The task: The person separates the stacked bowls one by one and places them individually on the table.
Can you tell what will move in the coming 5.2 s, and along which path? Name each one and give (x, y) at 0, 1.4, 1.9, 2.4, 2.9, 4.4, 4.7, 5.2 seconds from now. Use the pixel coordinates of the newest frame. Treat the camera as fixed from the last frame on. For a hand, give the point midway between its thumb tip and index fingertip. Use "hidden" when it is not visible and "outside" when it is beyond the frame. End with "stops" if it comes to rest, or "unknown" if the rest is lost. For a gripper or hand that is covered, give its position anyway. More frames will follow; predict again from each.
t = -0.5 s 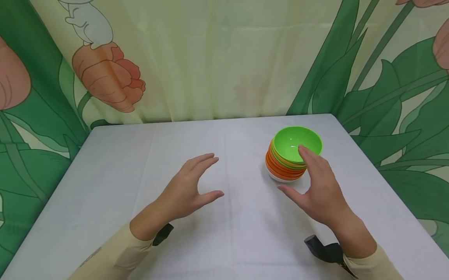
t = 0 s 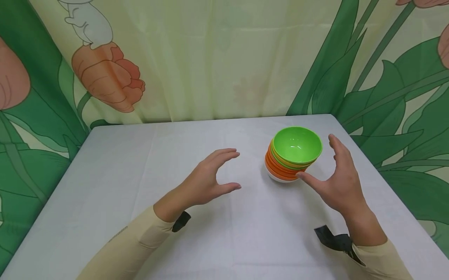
green plastic bowl: (297, 145) (297, 145) (299, 145) (300, 145) (300, 143) (278, 134) (265, 133) (248, 136)
left hand: (241, 171) (293, 145) (303, 144) (305, 144) (305, 142) (279, 131) (266, 130) (249, 135)
right hand: (318, 156) (310, 151) (311, 151) (311, 151) (308, 151) stops

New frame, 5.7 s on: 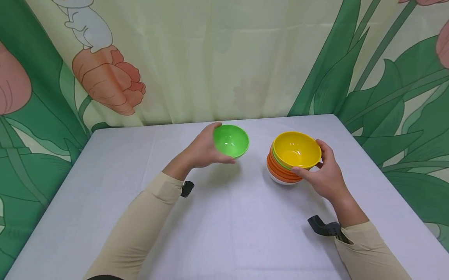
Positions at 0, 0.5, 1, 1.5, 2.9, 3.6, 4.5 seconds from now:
green plastic bowl: (230, 142) (209, 145) (192, 146) (177, 149) (156, 148) (154, 144) (153, 144)
left hand: (230, 141) (209, 145) (190, 146) (174, 150) (154, 149) (151, 143) (150, 136)

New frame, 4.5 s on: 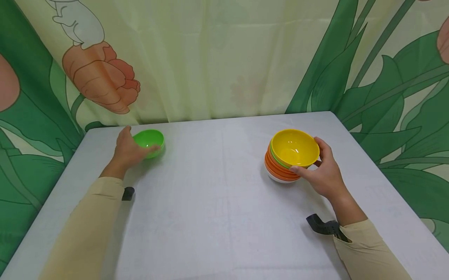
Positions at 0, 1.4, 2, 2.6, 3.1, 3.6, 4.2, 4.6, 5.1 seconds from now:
yellow plastic bowl: (295, 149) (295, 149) (295, 149) (295, 148) (296, 148) (296, 148) (296, 145) (292, 141) (268, 133)
left hand: (146, 136) (245, 141) (279, 143) (290, 147) (294, 147) (295, 146) (293, 143) (289, 139) (264, 131)

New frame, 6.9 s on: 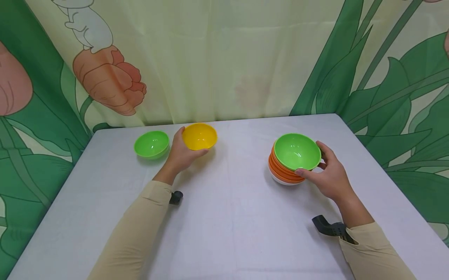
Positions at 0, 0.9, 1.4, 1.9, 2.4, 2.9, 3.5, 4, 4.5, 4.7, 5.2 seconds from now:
yellow plastic bowl: (200, 138) (195, 143) (195, 144) (192, 144) stops
left hand: (197, 137) (191, 141) (191, 143) (190, 146) (189, 145) (187, 144) (195, 135) (231, 134) (264, 142) (275, 143) (289, 148)

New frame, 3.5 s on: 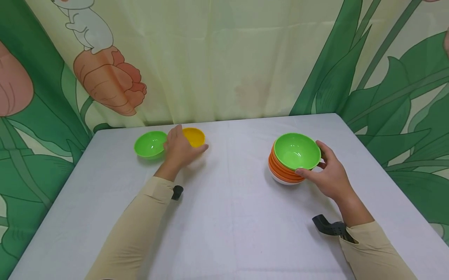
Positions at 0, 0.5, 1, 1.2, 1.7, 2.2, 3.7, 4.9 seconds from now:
green plastic bowl: (297, 152) (297, 152) (297, 152) (297, 152) (297, 152) (298, 151) (296, 146) (224, 131)
left hand: (195, 135) (231, 134) (264, 142) (274, 143) (289, 147) (296, 149) (293, 143) (220, 130)

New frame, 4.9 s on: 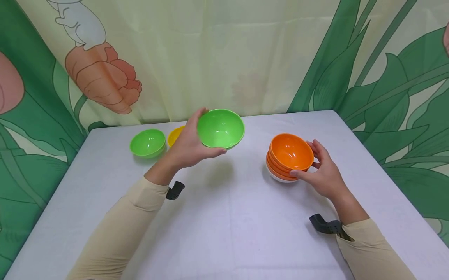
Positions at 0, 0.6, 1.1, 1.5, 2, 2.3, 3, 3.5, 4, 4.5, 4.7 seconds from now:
green plastic bowl: (221, 130) (178, 131) (154, 141) (139, 151) (131, 159) (130, 163) (132, 169) stops
left hand: (217, 129) (174, 130) (150, 138) (135, 148) (128, 157) (126, 161) (128, 167) (129, 170) (129, 171) (141, 158) (160, 156)

